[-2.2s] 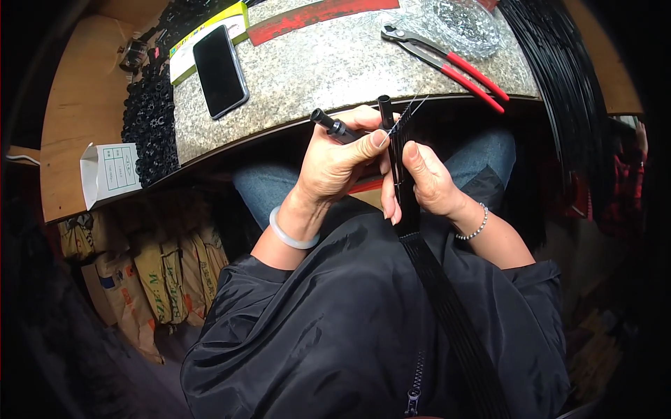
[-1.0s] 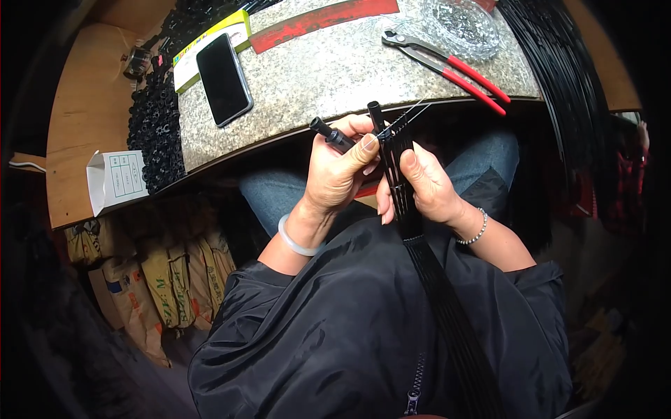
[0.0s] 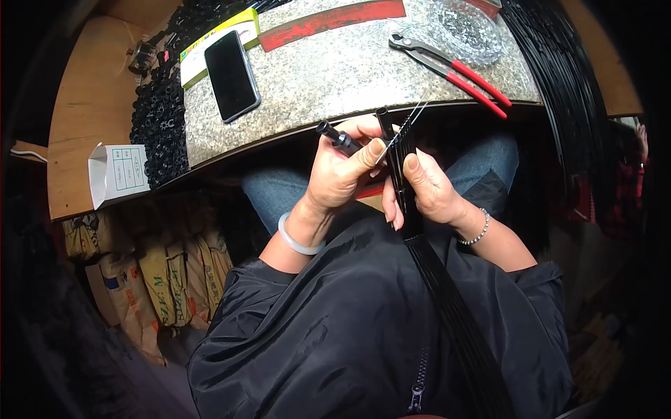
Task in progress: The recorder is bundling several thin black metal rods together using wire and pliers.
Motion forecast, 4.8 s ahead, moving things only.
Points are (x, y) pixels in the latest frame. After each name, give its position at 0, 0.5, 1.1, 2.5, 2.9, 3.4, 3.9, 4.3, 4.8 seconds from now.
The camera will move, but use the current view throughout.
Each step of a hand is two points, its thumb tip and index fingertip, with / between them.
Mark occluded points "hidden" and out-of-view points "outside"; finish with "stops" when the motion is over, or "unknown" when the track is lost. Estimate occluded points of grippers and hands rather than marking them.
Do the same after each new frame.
black plastic tubular sleeve: (340, 138) (338, 133) (358, 64) (380, 81) (383, 86) (381, 83) (383, 84) (383, 84) (387, 89)
left hand: (382, 142)/(388, 133) (381, 139)/(384, 125) (364, 60)/(402, 75) (390, 104)/(403, 102) (396, 110)/(403, 106) (395, 106)/(401, 104) (396, 107)/(402, 105) (395, 105)/(400, 105) (401, 127)/(404, 101)
right hand: (414, 152)/(377, 165) (418, 139)/(385, 192) (419, 140)/(396, 189) stops

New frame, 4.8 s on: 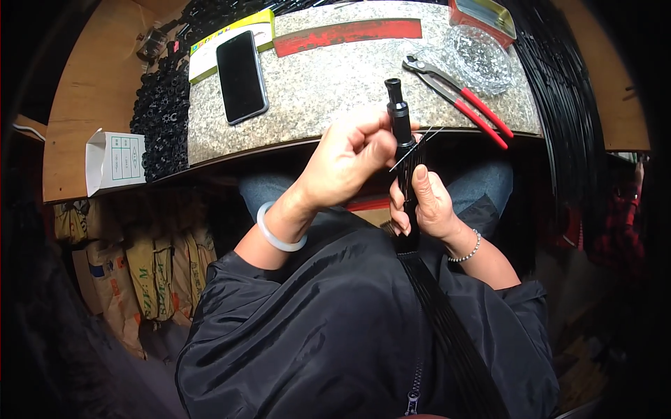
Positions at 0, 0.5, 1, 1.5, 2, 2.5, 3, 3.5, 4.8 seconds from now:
bundle of thin black metal rods: (407, 241) (405, 243) (405, 243) (414, 256) (399, 156) (403, 145) (375, 141) (366, 145) (366, 147)
black plastic tubular sleeve: (398, 112) (401, 113) (404, 115) (429, 149) (397, 70) (403, 79) (402, 78) (384, 83) (391, 89)
thin silver binding wire: (413, 149) (410, 149) (408, 149) (415, 134) (424, 117) (434, 97) (416, 111) (397, 126) hidden
left hand: (409, 153)/(413, 125) (408, 160)/(411, 125) (406, 165)/(415, 130) (417, 200)/(429, 175) (368, 99)/(408, 93) (351, 137)/(364, 74) (409, 126)/(401, 109) (390, 134)/(381, 98) (389, 138)/(386, 95)
right hand: (425, 163)/(397, 205) (427, 164)/(398, 207) (428, 165)/(400, 209) (438, 192)/(404, 221) (408, 138)/(387, 164) (427, 130)/(388, 161) (402, 148)/(388, 141) (400, 149)/(390, 141) (390, 117)/(385, 77)

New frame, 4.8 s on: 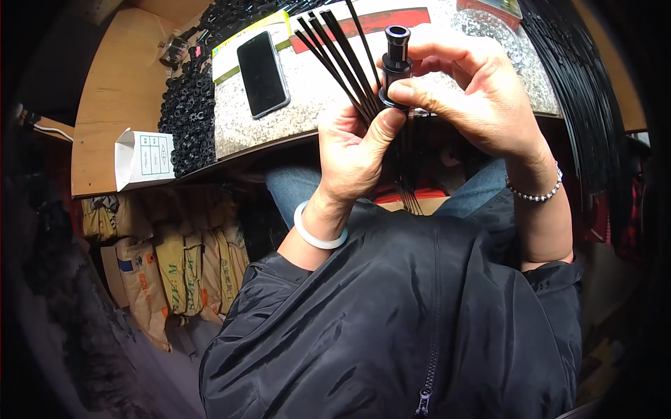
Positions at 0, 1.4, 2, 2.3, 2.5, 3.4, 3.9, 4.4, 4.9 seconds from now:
bundle of thin black metal rods: (380, 126) (373, 128) (378, 131) (375, 132) (376, 133) (374, 137) (372, 136) (363, 132) (336, 121)
black plastic tubular sleeve: (396, 68) (387, 65) (383, 66) (374, 64) (374, 62) (369, 69) (367, 69) (352, 60) (303, 57)
thin silver binding wire: hidden (399, 107) hidden hidden hidden (396, 105) (396, 105) (379, 95) (345, 97)
left hand: (400, 115)/(394, 75) (387, 114)/(387, 80) (402, 111)/(384, 72) (389, 111)/(376, 79) (383, 110)/(374, 80) (385, 110)/(380, 80) (376, 114)/(386, 79) (343, 101)/(381, 71) (370, 79)/(387, 63)
right hand: (396, 92)/(389, 57) (399, 130)/(392, 114) (398, 126)/(392, 114) (404, 132)/(405, 117) (401, 131)/(397, 120) (398, 122)/(397, 117) (396, 115)/(390, 116) (378, 130)/(374, 102) (373, 185)/(392, 107)

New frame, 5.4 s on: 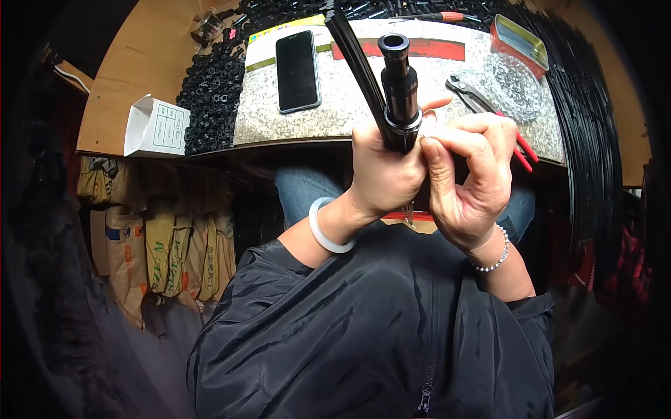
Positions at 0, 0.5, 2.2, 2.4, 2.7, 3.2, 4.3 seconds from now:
bundle of thin black metal rods: (396, 149) (395, 145) (384, 139) (391, 149) (394, 150) (399, 149) (414, 153)
black plastic tubular sleeve: (399, 84) (397, 85) (390, 76) (402, 83) (407, 87) (418, 90) (433, 91)
red-handled pliers: (486, 111) (486, 111) (457, 183) (463, 199) (468, 196) (470, 183) (502, 100)
thin silver binding wire: (416, 129) (420, 132) (406, 120) (415, 129) (418, 133) (425, 134) (438, 134)
left hand: (435, 123)/(442, 104) (425, 116)/(440, 97) (423, 115)/(434, 109) (431, 128)/(442, 118) (429, 136)/(445, 119) (431, 142)/(448, 123) (451, 151)/(464, 127)
right hand: (427, 139)/(433, 130) (444, 136)/(442, 147) (464, 234)/(474, 180) (474, 270)/(463, 237) (481, 267)/(474, 235) (487, 214)/(477, 187) (435, 145)/(440, 128)

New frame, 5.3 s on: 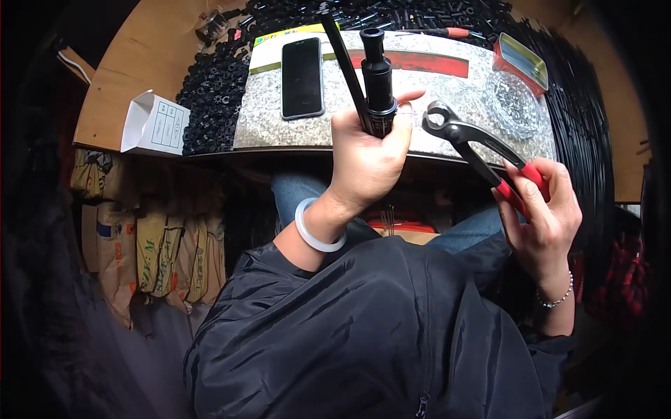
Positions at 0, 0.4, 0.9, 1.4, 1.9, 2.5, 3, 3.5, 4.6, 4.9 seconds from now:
bundle of thin black metal rods: (375, 132) (386, 133) (386, 150) (396, 157) (399, 157) (408, 157) (394, 153) (410, 154) (420, 164) (420, 165)
black plastic tubular sleeve: (377, 73) (391, 74) (395, 93) (408, 99) (414, 102) (424, 105) (394, 108) (421, 100) (434, 107) (434, 108)
red-handled pliers: (489, 156) (485, 152) (469, 185) (464, 211) (467, 196) (462, 197) (494, 89) (511, 83) (466, 250) (468, 253)
thin silver binding wire: (394, 112) (406, 112) (407, 135) (416, 143) (420, 144) (425, 147) (407, 145) (426, 142) (445, 151) (445, 152)
left hand: (409, 107)/(418, 94) (417, 109)/(430, 97) (425, 130)/(436, 115) (436, 141)/(452, 120) (439, 140)/(450, 124) (446, 150)/(460, 138) (434, 137)/(451, 121) (446, 133)/(464, 118) (465, 153)/(474, 133) (472, 157)/(472, 127)
right hand: (507, 194)/(513, 170) (507, 190)/(523, 179) (483, 225)/(497, 177) (473, 291)/(466, 255) (476, 243)/(483, 179) (469, 222)/(467, 245) (512, 107)/(514, 104) (524, 100)/(528, 99) (437, 169)/(462, 151) (437, 167)/(458, 154)

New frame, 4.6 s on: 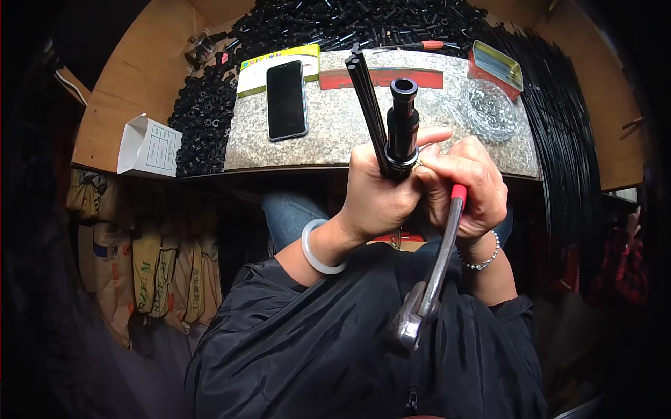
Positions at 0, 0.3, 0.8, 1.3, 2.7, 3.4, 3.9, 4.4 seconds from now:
bundle of thin black metal rods: (394, 176) (394, 177) (360, 160) (371, 160) (275, 152) hidden hidden hidden
black plastic tubular sleeve: (404, 123) (403, 124) (352, 103) (373, 104) (236, 113) hidden hidden hidden
red-handled pliers: (445, 251) (447, 255) (473, 113) (455, 181) (426, 131) (434, 133) stops
thin silver binding wire: (415, 162) (415, 163) (373, 141) (389, 144) hidden hidden hidden hidden
bundle of thin black metal rods: hidden hidden hidden hidden hidden (486, 224) (448, 182) (440, 181)
small black plastic ring: hidden hidden hidden hidden hidden hidden (204, 132) (305, 43)
left hand: (436, 162)/(443, 142) (441, 165)/(441, 137) (400, 133)/(411, 113) (405, 139)/(418, 122) (300, 107)/(312, 91) (279, 154)/(277, 143) (208, 138)/(210, 130) (296, 49)/(306, 26)
right hand: (408, 179)/(429, 161) (407, 178)/(426, 163) (461, 154)/(436, 117) (469, 221)/(451, 186) (439, 161)/(441, 140) (459, 229)/(447, 219) (425, 200)/(429, 198) (428, 201)/(417, 202)

